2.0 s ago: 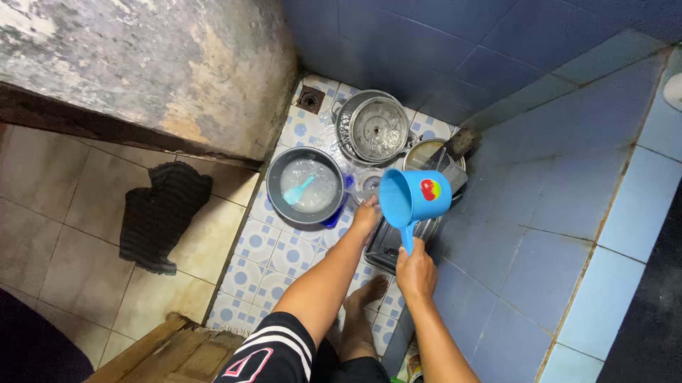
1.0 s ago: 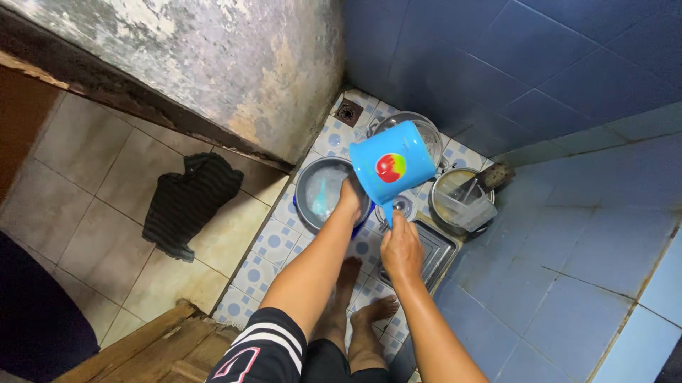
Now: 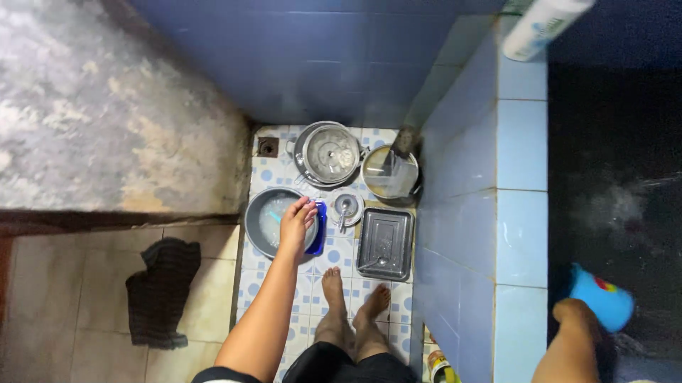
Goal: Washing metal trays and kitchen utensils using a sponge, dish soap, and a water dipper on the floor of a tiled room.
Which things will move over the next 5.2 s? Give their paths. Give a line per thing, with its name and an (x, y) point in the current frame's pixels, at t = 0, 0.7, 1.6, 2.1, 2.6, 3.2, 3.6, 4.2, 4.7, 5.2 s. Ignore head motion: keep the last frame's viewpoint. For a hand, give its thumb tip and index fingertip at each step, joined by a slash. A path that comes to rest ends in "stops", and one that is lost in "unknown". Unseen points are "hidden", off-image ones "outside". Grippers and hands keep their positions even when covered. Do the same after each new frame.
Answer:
blue plastic water dipper: (599, 299) (641, 289) (410, 333) (410, 332) (407, 314) (441, 210) (480, 165) (604, 293) (597, 252) (523, 212)
left hand: (308, 205)/(308, 198) (367, 215)/(369, 207) (406, 284)/(409, 287) (400, 291)/(404, 285) (401, 275)/(406, 272) (404, 190)/(403, 190) (424, 167)/(428, 162) (357, 176)/(359, 170) (330, 199)/(331, 192) (326, 203)/(328, 196)
right hand: (573, 281)/(589, 288) (613, 346)/(608, 344) (381, 367)/(380, 366) (378, 366)/(379, 365) (376, 352)/(380, 348) (403, 261)/(419, 254) (438, 228)/(453, 217) (565, 308)/(574, 310) (581, 288)/(579, 289) (512, 285)/(516, 282)

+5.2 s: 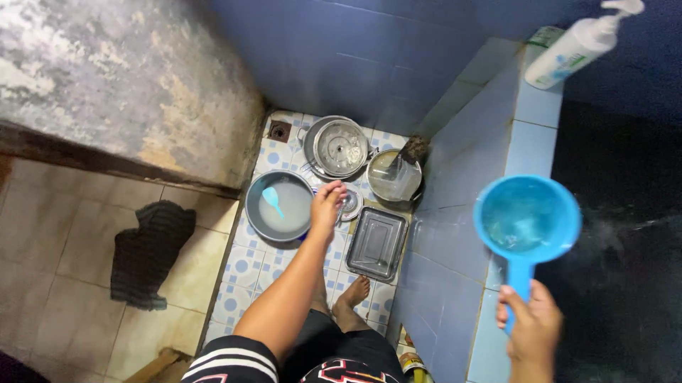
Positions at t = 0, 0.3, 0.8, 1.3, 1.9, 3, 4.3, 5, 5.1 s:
blue plastic water dipper: (526, 223) (406, 210) (338, 180) (310, 147) (293, 128) (577, 226) (608, 224) (343, 192) (327, 192)
left hand: (338, 188)/(340, 183) (353, 194)/(354, 186) (315, 186)/(313, 176) (300, 174)/(298, 165) (295, 166)/(290, 156) (262, 191)/(264, 182) (279, 211)/(281, 200) (293, 206)/(296, 197) (294, 203)/(295, 193)
right hand: (505, 289)/(509, 287) (404, 262)/(408, 256) (340, 225)/(349, 215) (315, 198)/(320, 184) (302, 187)/(306, 170) (539, 260)/(563, 259) (573, 271)/(570, 276) (356, 241)/(359, 231) (340, 239)/(346, 227)

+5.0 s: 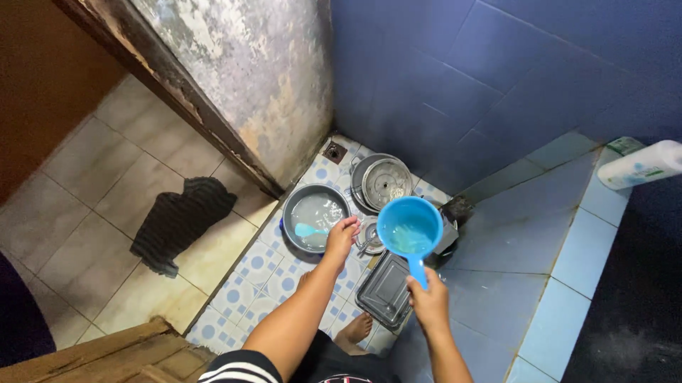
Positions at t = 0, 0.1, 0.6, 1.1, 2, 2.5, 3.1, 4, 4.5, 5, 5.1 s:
blue plastic water dipper: (410, 231) (395, 225) (366, 204) (371, 188) (514, 221) outside outside outside (594, 291) (424, 228) (405, 227)
left hand: (354, 225)/(357, 218) (353, 222)/(355, 214) (344, 207)/(348, 200) (343, 195)/(345, 188) (448, 196)/(456, 188) (547, 321)/(558, 318) (553, 344)/(558, 340) (532, 292)/(538, 287) (471, 222)/(477, 214) (367, 201)/(370, 194) (357, 204)/(359, 198)
right hand: (408, 278)/(412, 271) (394, 271)/(400, 263) (353, 245)/(364, 240) (352, 234)/(362, 227) (457, 257)/(478, 256) outside outside outside (548, 329)/(548, 333) (407, 269)/(408, 270) (391, 268)/(394, 266)

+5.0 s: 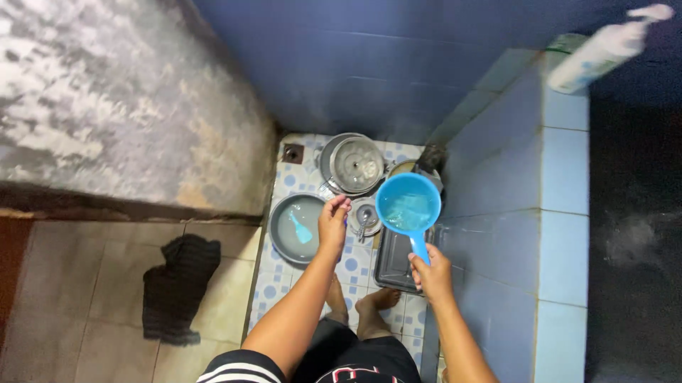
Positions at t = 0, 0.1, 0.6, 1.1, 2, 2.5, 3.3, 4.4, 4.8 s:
blue plastic water dipper: (408, 207) (391, 213) (361, 211) (361, 194) (362, 179) (575, 208) (597, 313) (675, 243) (613, 187)
left hand: (344, 205)/(344, 196) (336, 211)/(336, 204) (320, 216)/(321, 211) (314, 209)/(315, 204) (327, 190)/(328, 183) (408, 186)/(411, 178) (568, 247)/(567, 243) (521, 181)/(524, 173) (470, 153)/(474, 144)
right hand: (410, 255)/(412, 254) (396, 259)/(398, 255) (365, 253)/(374, 244) (365, 241)/(374, 229) (369, 238)/(373, 223) (511, 256)/(528, 255) (558, 321)/(562, 320) (629, 288)/(629, 291) (581, 248)/(577, 249)

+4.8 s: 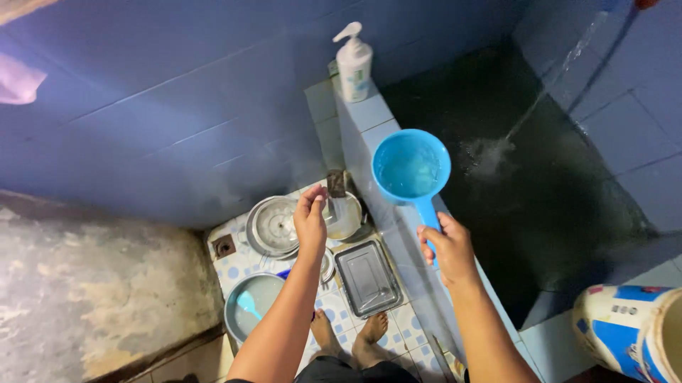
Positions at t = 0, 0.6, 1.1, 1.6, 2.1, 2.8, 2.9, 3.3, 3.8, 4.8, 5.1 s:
blue plastic water dipper: (411, 170) (345, 221) (347, 225) (331, 216) (281, 198) (238, 182) (231, 181) (205, 173) (202, 159) (520, 207) (505, 232)
left hand: (319, 197)/(320, 187) (311, 213)/(313, 207) (297, 216)/(298, 211) (286, 223)/(288, 217) (271, 214)/(271, 207) (236, 208)/(236, 200) (233, 208)/(233, 200) (211, 202)/(210, 195) (218, 195)/(218, 188) (325, 184)/(328, 176) (341, 198)/(344, 190)
right hand: (422, 229)/(421, 230) (343, 255)/(344, 257) (339, 252)/(342, 250) (327, 251)/(331, 246) (282, 241)/(288, 226) (247, 227)/(252, 213) (240, 225)/(246, 211) (218, 218)/(223, 207) (221, 210)/(222, 195) (501, 243)/(509, 238) (492, 251)/(494, 254)

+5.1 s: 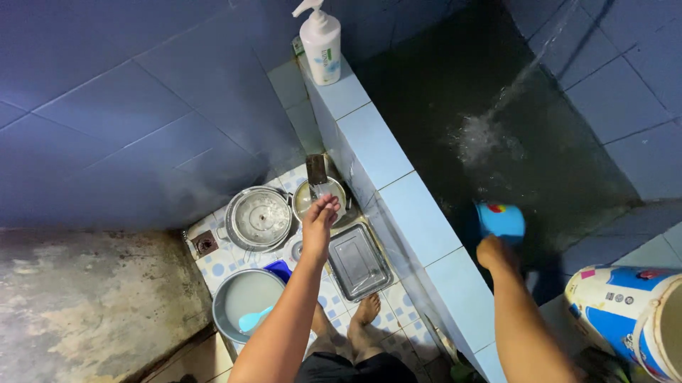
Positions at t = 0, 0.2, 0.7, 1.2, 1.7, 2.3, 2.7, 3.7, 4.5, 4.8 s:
blue plastic water dipper: (499, 222) (476, 209) (469, 193) (320, 260) (310, 283) (321, 281) (325, 274) (328, 189) (498, 217) (503, 249)
left hand: (329, 206)/(331, 195) (329, 212)/(331, 201) (305, 224)/(306, 214) (275, 251)/(278, 241) (297, 273)/(301, 264) (312, 278)/(316, 271) (308, 279)/(310, 265) (316, 208)/(318, 192) (266, 228)/(270, 214) (269, 243)/(272, 230)
right hand: (486, 243)/(488, 244) (482, 234)/(481, 235) (478, 267)/(481, 262) (335, 319)/(338, 309) (319, 335)/(329, 321) (324, 337)/(333, 321) (329, 333)/(338, 316) (332, 257)/(337, 241) (477, 254)/(491, 249) (489, 269)/(489, 266)

